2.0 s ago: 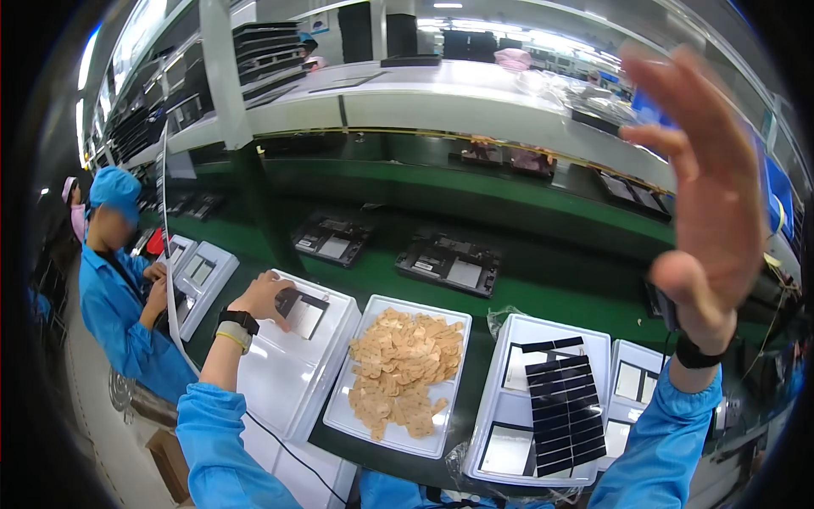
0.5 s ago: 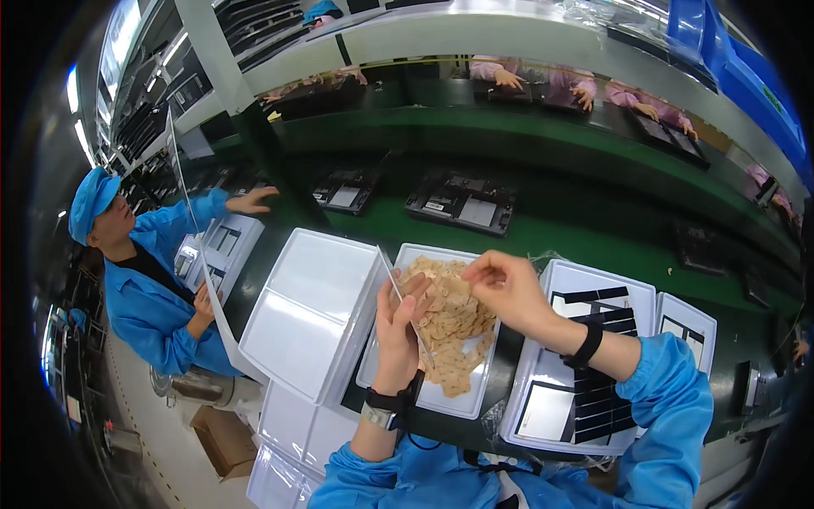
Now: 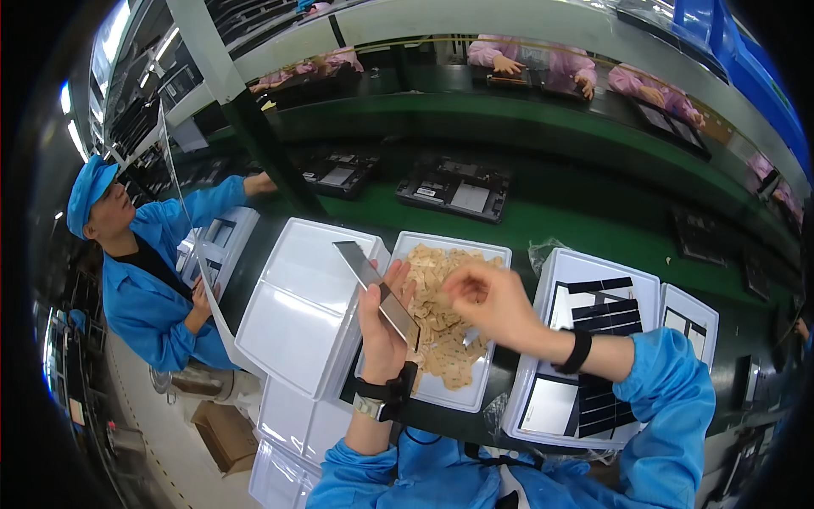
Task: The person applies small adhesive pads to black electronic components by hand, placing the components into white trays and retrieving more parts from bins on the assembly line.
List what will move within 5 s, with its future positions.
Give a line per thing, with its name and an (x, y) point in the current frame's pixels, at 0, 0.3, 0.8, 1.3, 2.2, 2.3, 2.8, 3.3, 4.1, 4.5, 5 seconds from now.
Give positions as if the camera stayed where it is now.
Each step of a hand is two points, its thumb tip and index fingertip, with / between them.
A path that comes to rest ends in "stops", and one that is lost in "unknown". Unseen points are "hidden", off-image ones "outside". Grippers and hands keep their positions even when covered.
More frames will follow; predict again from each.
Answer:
flat black battery with white label: (378, 294) (382, 288) (396, 217) (556, 166) (663, 218) (667, 228) (625, 212) (613, 215) (592, 217) (573, 219) (573, 219)
black tablet chassis: (698, 235) (698, 235) (698, 235) (676, 236) (617, 213) (610, 214) (606, 211) (599, 211) (585, 210) (559, 208) (559, 208)
left hand: (371, 282)/(385, 257) (360, 279)/(372, 253) (341, 204)/(365, 165) (512, 176)/(487, 142) (618, 225)/(615, 190) (602, 238)/(599, 210) (596, 228)/(604, 190) (571, 239)/(579, 190) (568, 235)/(564, 200) (441, 192)/(449, 170) (235, 299)/(236, 295)
right hand: (447, 301)/(442, 291) (433, 319)/(432, 311) (547, 257)/(535, 250) (708, 255)/(719, 253) (672, 221)/(680, 205) (680, 234)/(689, 223) (624, 217)/(630, 202) (613, 237)/(620, 206) (606, 247)/(615, 210) (616, 240)/(614, 220) (597, 251)/(576, 205)

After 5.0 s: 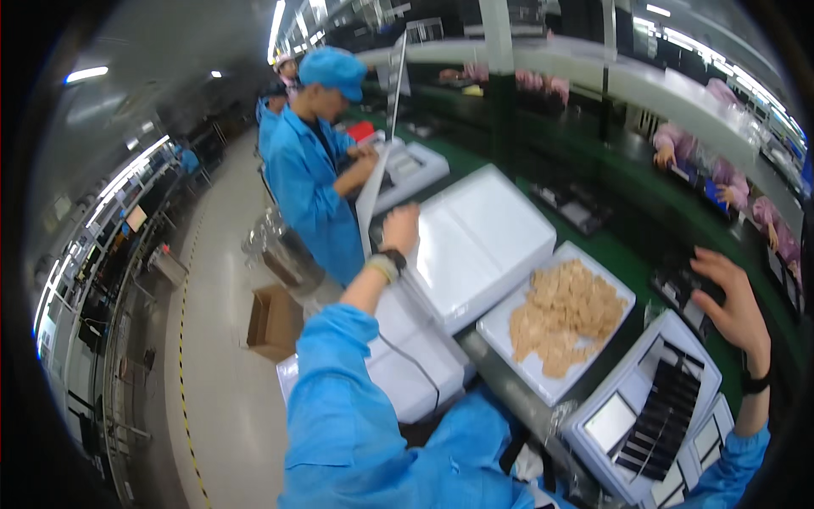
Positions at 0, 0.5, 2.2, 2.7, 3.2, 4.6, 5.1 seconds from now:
flat black battery with white label: hidden (440, 266) hidden hidden hidden (558, 305) (565, 277)
white two-compartment plastic tray: (468, 239) (358, 303) hidden hidden hidden (396, 341) (396, 341)
left hand: (409, 213)/(411, 211) (324, 341)/(324, 344) (517, 312)/(530, 298) (580, 339)/(589, 309) (556, 344)/(572, 328) (580, 332)/(545, 306) (571, 277)/(558, 268)
right hand: (702, 301)/(701, 263) (405, 354)/(401, 307) (579, 380)/(593, 364) (616, 376)/(623, 368) (654, 399)/(658, 392) (574, 362)/(579, 354) (608, 318)/(605, 316)

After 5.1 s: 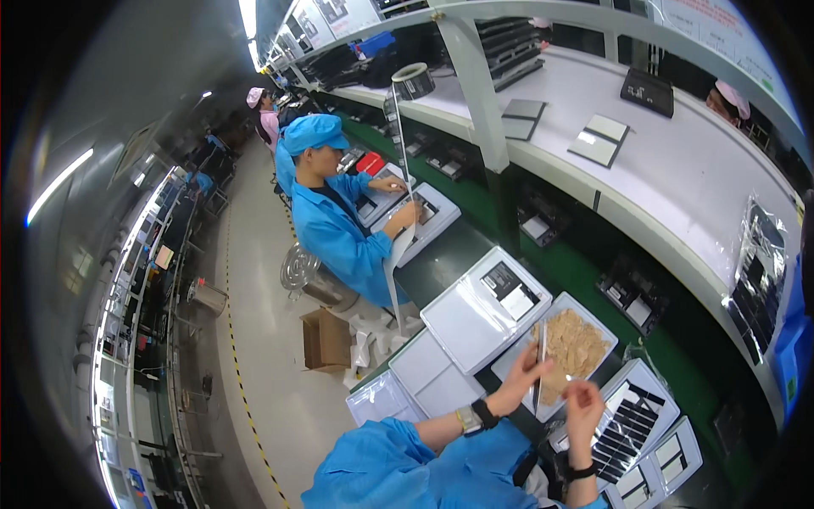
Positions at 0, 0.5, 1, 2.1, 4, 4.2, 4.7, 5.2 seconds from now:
flat black battery with white label: (539, 366) (563, 346) (511, 340) (570, 411) (682, 365) (670, 350) (661, 342) (654, 346)
black tablet chassis: (728, 430) (728, 430) (728, 430) (715, 412) (657, 344) (664, 342) (657, 342) (652, 346)
left hand: (546, 361)/(543, 340) (561, 327)/(587, 322) (514, 328)/(524, 323) (569, 428)/(577, 390) (656, 348)/(655, 343) (656, 345)/(657, 337) (638, 345)/(659, 313) (635, 340)/(648, 318)
right hand: (570, 386)/(569, 384) (582, 397)/(589, 384) (566, 376)/(567, 372) (723, 429)/(733, 433) (697, 377)/(705, 371) (687, 359)/(689, 357) (676, 352)/(678, 353) (663, 367)/(671, 359)

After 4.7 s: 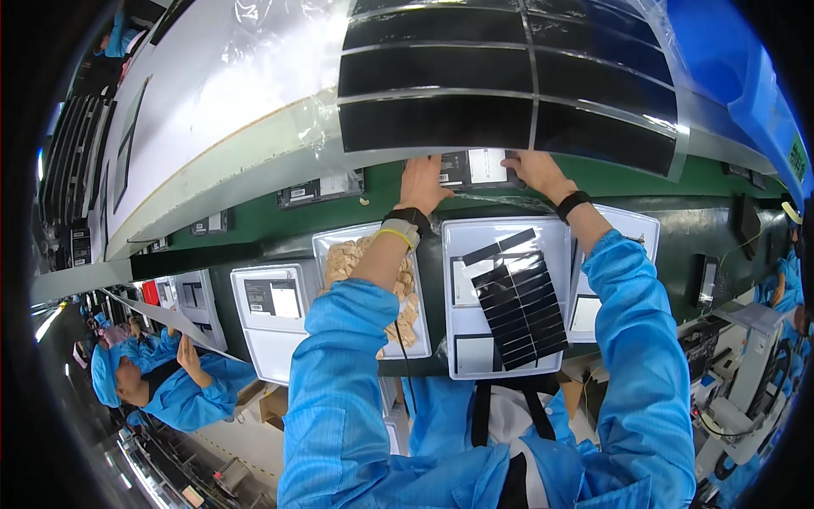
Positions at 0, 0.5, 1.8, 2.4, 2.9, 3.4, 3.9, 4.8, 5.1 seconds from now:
flat black battery with white label: (472, 167) (468, 179) (440, 166) (397, 180) stops
flat black battery with white label: (271, 298) (271, 298) (271, 298) (271, 297) (375, 357) (429, 358) (370, 364) (345, 360) (308, 371)
black tablet chassis: (468, 171) (466, 181) (426, 158) (394, 171) stops
tan backing paper strip: hidden hidden hidden hidden hidden hidden (402, 342) (374, 302) (367, 292)
left hand: (450, 194)/(438, 141) (440, 193)/(432, 158) (415, 192)/(406, 170) (292, 306)/(274, 276) (372, 329)/(362, 303) (421, 319)/(415, 307) (348, 337)/(366, 306) (316, 341)/(325, 321) (278, 362)/(296, 338)
right hand: (504, 159)/(510, 153) (502, 191)/(506, 170) (483, 182)/(480, 167) (507, 253)/(503, 247) (430, 357)/(424, 341) (467, 349)/(465, 336) (417, 344)/(412, 332) (384, 390)/(376, 383) (381, 300)/(379, 294)

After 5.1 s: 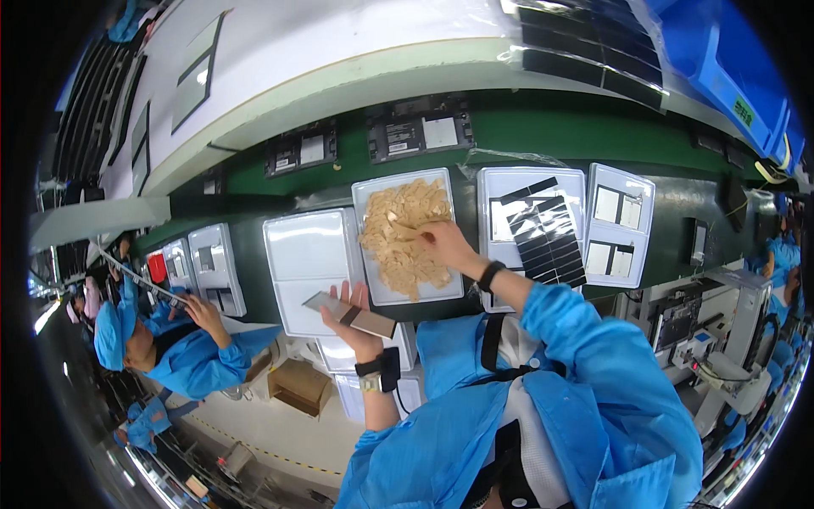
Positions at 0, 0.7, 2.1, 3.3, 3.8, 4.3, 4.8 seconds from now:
flat black battery with white label: (421, 136) (406, 137) (318, 157) stops
flat black battery with white label: (348, 314) (363, 312) (474, 266) (497, 118) (585, 129) (620, 126) (574, 116)
black tablet chassis: (420, 130) (401, 135) (322, 145) stops
black tablet chassis: (707, 137) (707, 137) (707, 137) (627, 110) (626, 120) (586, 115) (583, 112)
left hand: (320, 305)/(335, 284) (341, 295)/(357, 278) (510, 228)/(498, 225) (544, 142)/(534, 91) (598, 149)/(609, 108) (587, 138)/(594, 122) (567, 130)/(570, 87)
right hand: (423, 240)/(421, 235) (431, 149)/(439, 138) (687, 140)/(682, 145) (594, 108)/(595, 119) (613, 130)/(619, 116) (646, 142)/(656, 129) (610, 118)/(609, 101)

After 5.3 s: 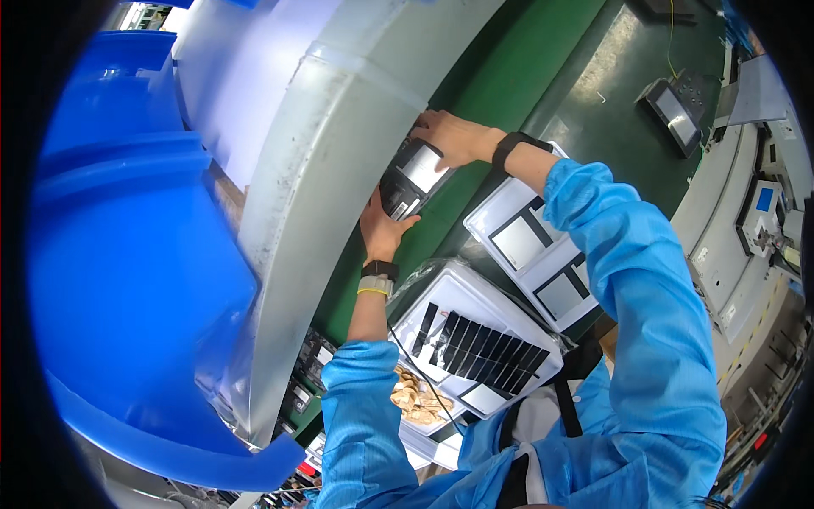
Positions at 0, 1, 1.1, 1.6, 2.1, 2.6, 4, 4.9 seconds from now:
flat black battery with white label: (413, 179) (404, 198) (400, 195) (394, 216) stops
black tablet chassis: (410, 176) (397, 188) (390, 187) (390, 194) stops
sheet of black adhesive strips: (485, 351) (485, 351) (485, 351) (481, 353) (483, 416) (484, 411) (471, 400) (471, 400)
single black adhesive strip: hidden hidden hidden hidden (456, 399) (464, 413) (447, 318) (447, 314)
left hand: (418, 218)/(378, 177) (406, 225)/(378, 196) (395, 223)/(369, 198) (444, 339)/(430, 329) (458, 407)/(445, 397) (471, 411)/(451, 395) (455, 345)/(438, 326) (455, 341)/(439, 324)
right hand: (443, 159)/(414, 133) (438, 184)/(422, 159) (436, 186)/(427, 170) (487, 337)/(474, 317) (474, 398)/(456, 377) (480, 400)/(459, 397) (455, 304)/(447, 286) (461, 296)/(450, 279)

